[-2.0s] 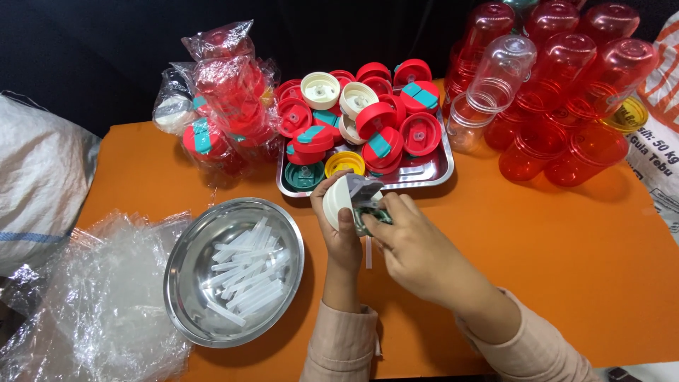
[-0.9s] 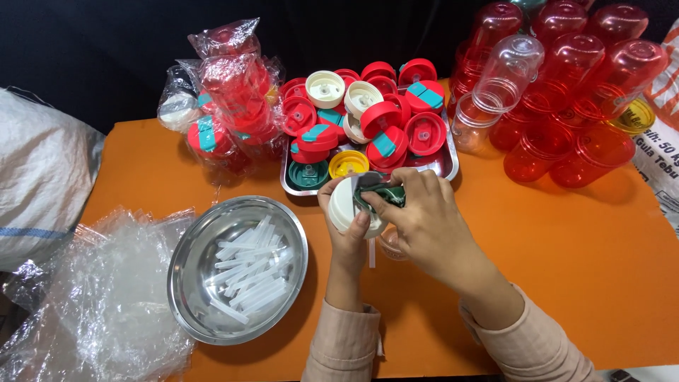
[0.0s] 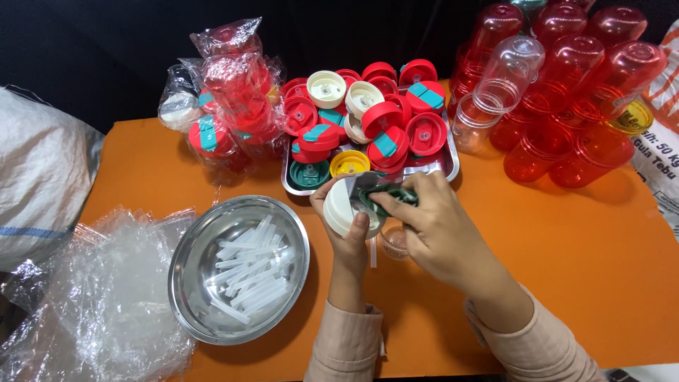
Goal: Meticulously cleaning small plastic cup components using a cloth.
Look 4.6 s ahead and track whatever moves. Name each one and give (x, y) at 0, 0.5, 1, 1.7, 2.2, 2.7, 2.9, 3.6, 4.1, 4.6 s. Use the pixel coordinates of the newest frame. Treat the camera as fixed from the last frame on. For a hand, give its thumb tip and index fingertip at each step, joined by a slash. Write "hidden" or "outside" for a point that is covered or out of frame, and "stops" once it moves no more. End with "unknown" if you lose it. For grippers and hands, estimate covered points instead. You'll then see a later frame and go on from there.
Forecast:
cream cup lid with grey flip tab: (352, 208) (355, 210) (354, 209) (355, 206) (367, 207) (374, 214) (376, 215) (378, 219) (378, 224) (377, 225)
green and white patterned cloth: (393, 197) (390, 189) (402, 194) (406, 234) (391, 242) (398, 252) (402, 247) (419, 227) (419, 228) (407, 239)
left hand: (366, 215)/(334, 183) (372, 218)/(338, 182) (356, 216)/(333, 183) (366, 219)/(339, 181) (368, 221)/(359, 182) (366, 230)/(358, 188) (367, 233)/(356, 188) (382, 238)/(370, 191) (392, 234)/(373, 205) (386, 233)/(376, 213)
right hand: (408, 218)/(375, 203) (405, 207)/(378, 194) (430, 202)/(395, 202) (372, 235)/(372, 220) (369, 234)/(377, 223) (383, 239)/(374, 233) (386, 237)/(383, 241) (395, 225)/(381, 199) (390, 219)/(382, 201) (392, 226)/(393, 222)

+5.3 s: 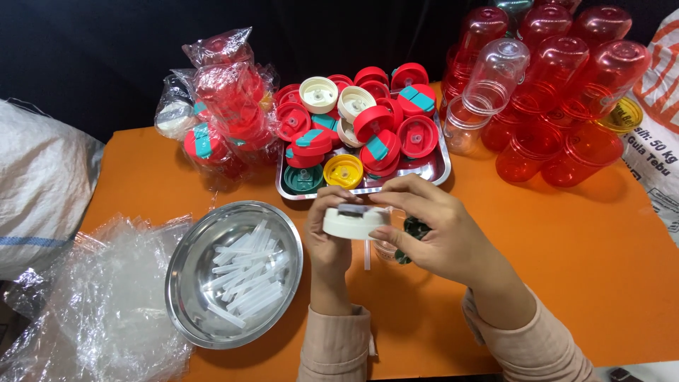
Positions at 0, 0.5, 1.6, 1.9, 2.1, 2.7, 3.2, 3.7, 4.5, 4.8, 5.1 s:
cream cup lid with grey flip tab: (355, 222) (370, 232) (368, 225) (367, 223) (367, 223) (348, 222) (347, 209) (346, 214) (344, 213) (334, 208) (336, 205)
green and white patterned cloth: (413, 233) (417, 240) (407, 236) (403, 235) (407, 236) (421, 237) (405, 237) (411, 234) (379, 246) (368, 213) (379, 242)
left hand: (343, 230)/(346, 204) (374, 244)/(368, 211) (372, 230)/(362, 209) (367, 226)/(358, 208) (370, 226)/(362, 210) (320, 231)/(331, 202) (310, 215)/(330, 170) (313, 221)/(350, 171) (300, 214)/(348, 185) (288, 205)/(342, 174) (306, 218)/(346, 180)
right hand: (376, 226)/(369, 200) (384, 218)/(370, 209) (380, 231)/(371, 213) (383, 219)/(370, 208) (385, 219)/(373, 213) (377, 240)/(372, 188) (368, 227)/(363, 200) (409, 188)/(392, 175) (346, 229)/(343, 234) (346, 236)/(338, 245) (342, 234)/(335, 212)

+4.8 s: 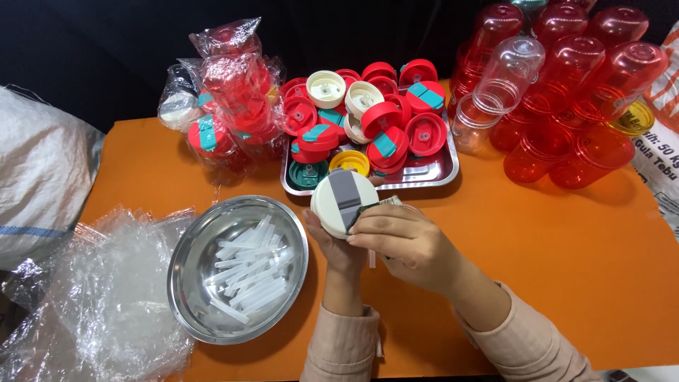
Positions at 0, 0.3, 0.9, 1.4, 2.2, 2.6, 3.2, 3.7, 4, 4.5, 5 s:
cream cup lid with grey flip tab: (345, 204) (347, 201) (352, 209) (365, 216) (364, 213) (356, 215) (354, 212) (349, 210) (346, 207) (343, 207) (359, 212)
green and white patterned cloth: (382, 210) (392, 239) (390, 253) (396, 253) (413, 228) (387, 231) (382, 206) (388, 209) (390, 220) (385, 213) (394, 217)
left hand: (299, 199)/(353, 169) (316, 214)/(355, 176) (341, 220)/(369, 198) (345, 217)/(377, 194) (345, 225)/(369, 184) (353, 232)/(362, 184) (360, 236)/(355, 185) (380, 233)/(334, 179) (378, 233)/(336, 178) (370, 226)/(340, 173) (369, 234)/(348, 181)
right hand: (358, 232)/(351, 241) (354, 230)/(348, 208) (363, 228)/(351, 219) (389, 212)/(376, 203) (403, 211)/(389, 185) (374, 230)/(365, 219) (389, 218)/(370, 221) (397, 211)/(382, 213) (388, 210)/(378, 211) (391, 223)/(372, 222) (397, 201)/(384, 202)

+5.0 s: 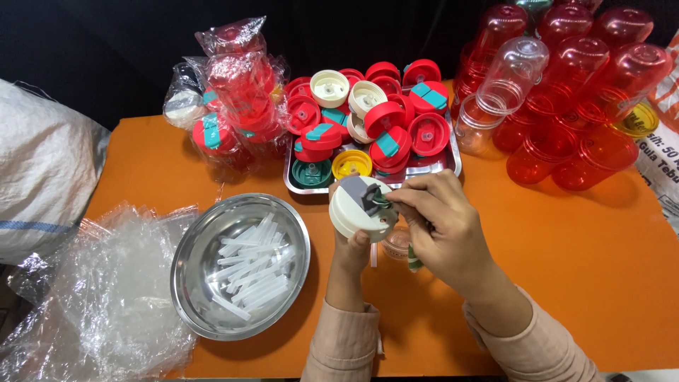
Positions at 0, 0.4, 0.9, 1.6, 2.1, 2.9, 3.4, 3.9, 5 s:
cream cup lid with grey flip tab: (363, 210) (361, 209) (366, 211) (362, 214) (358, 212) (359, 214) (335, 204) (351, 213) (368, 213)
green and white patterned cloth: (398, 215) (393, 199) (397, 204) (392, 210) (389, 205) (416, 214) (404, 247) (393, 249) hidden
left hand: (373, 232)/(351, 179) (367, 232)/(354, 181) (362, 225)/(361, 177) (366, 233)/(358, 183) (365, 230)/(352, 184) (371, 231)/(351, 183) (353, 275)/(339, 229) (362, 238)/(341, 184) (375, 242)/(357, 181)
right hand: (402, 200)/(388, 200) (400, 204)/(379, 205) (412, 199)/(394, 205) (387, 206)/(375, 202) (383, 212)/(378, 211) (421, 199)/(385, 182) (370, 241)/(361, 223) (357, 244)/(349, 208) (370, 239)/(370, 226)

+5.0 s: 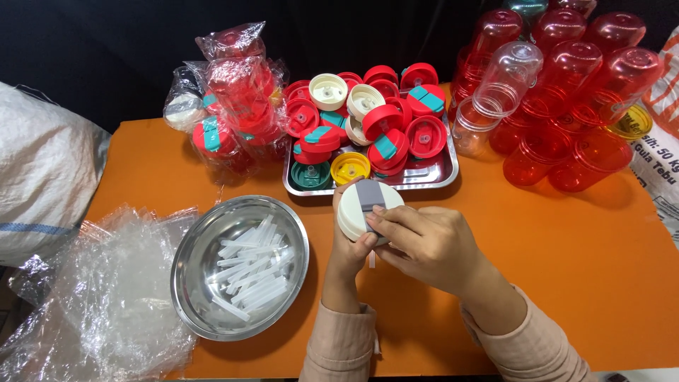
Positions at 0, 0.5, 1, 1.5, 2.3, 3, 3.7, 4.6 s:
cream cup lid with grey flip tab: (369, 211) (382, 202) (365, 190) (369, 209) (357, 211) (346, 204) (336, 203) (335, 208)
green and white patterned cloth: hidden (423, 252) (422, 202) (368, 205) (386, 210) (454, 219) (453, 243) (453, 243)
short translucent straw: (371, 259) (371, 259) (371, 259) (371, 259) (371, 259) (371, 259) (358, 268) hidden
left hand: (376, 240)/(358, 180) (347, 222)/(370, 172) (354, 193)/(354, 176) (326, 214)/(361, 180) (314, 204)/(349, 174) (312, 206)/(338, 176) (311, 207)/(325, 182) (305, 208)/(328, 190)
right hand: (371, 237)/(371, 224) (390, 212)/(391, 182) (416, 189)/(419, 173) (380, 208)/(358, 207) (389, 232)/(375, 212) (466, 217)/(443, 191) (381, 294)/(359, 270) (367, 291)/(363, 298)

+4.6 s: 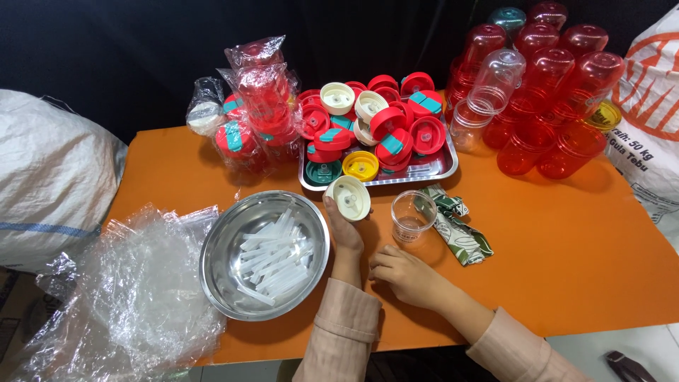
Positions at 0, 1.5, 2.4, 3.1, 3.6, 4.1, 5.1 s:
cream cup lid with grey flip tab: (349, 198) (368, 199) (371, 205) (358, 198) (374, 205) (383, 205) (385, 204)
short translucent straw: hidden (407, 203) (407, 201) (359, 196) (357, 191) stops
left hand: (323, 198)/(341, 183) (337, 213)/(366, 172) (339, 220)/(366, 176) (315, 194)/(372, 180) (345, 189)/(375, 184) (366, 204)/(360, 196) (367, 203)/(368, 186)
right hand: (381, 274)/(378, 280) (394, 202)/(401, 205) (399, 200)/(410, 199) (376, 230)/(401, 175) (363, 236)/(392, 180) (369, 233)/(393, 182) (372, 231)/(396, 181)

